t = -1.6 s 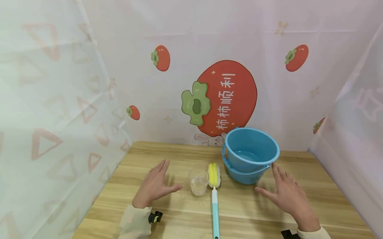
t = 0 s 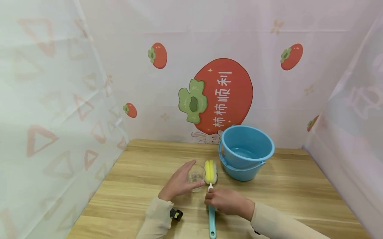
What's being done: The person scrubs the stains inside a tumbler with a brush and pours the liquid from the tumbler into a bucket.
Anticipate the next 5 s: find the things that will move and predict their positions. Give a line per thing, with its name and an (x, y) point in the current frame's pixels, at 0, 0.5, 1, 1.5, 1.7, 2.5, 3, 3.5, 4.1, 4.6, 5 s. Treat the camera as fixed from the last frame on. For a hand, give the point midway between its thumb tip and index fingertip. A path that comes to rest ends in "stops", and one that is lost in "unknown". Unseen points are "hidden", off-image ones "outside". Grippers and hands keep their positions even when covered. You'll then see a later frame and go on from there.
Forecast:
yellow sponge brush with teal handle: (211, 195) (212, 195) (211, 187) (212, 167) (213, 157) (211, 135) (203, 143) (199, 153) (198, 158) (196, 154) (194, 161)
right hand: (210, 207) (208, 209) (206, 193) (207, 168) (208, 155) (207, 130) (197, 138) (193, 149) (191, 157) (189, 152) (188, 161)

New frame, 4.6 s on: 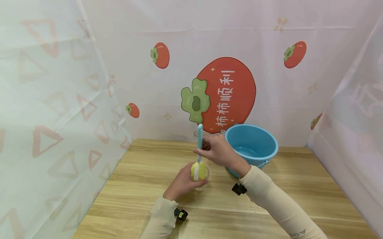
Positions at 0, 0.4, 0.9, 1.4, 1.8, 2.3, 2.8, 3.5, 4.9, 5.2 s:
right hand: (193, 151) (192, 160) (194, 151) (196, 157) (196, 148) (196, 157) (194, 149) (193, 146) (190, 154) (190, 153)

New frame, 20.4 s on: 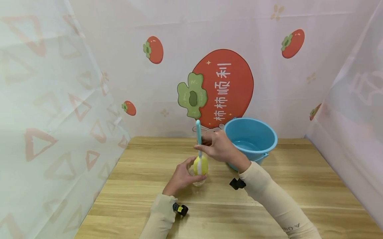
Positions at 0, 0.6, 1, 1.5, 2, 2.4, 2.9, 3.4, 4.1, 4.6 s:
yellow sponge brush with teal handle: (199, 147) (194, 153) (200, 149) (194, 149) (200, 149) (197, 148) (201, 148) (196, 149) (201, 146) (200, 148)
right hand: (193, 148) (187, 155) (192, 148) (187, 150) (193, 148) (189, 149) (193, 147) (188, 148) (193, 145) (192, 147)

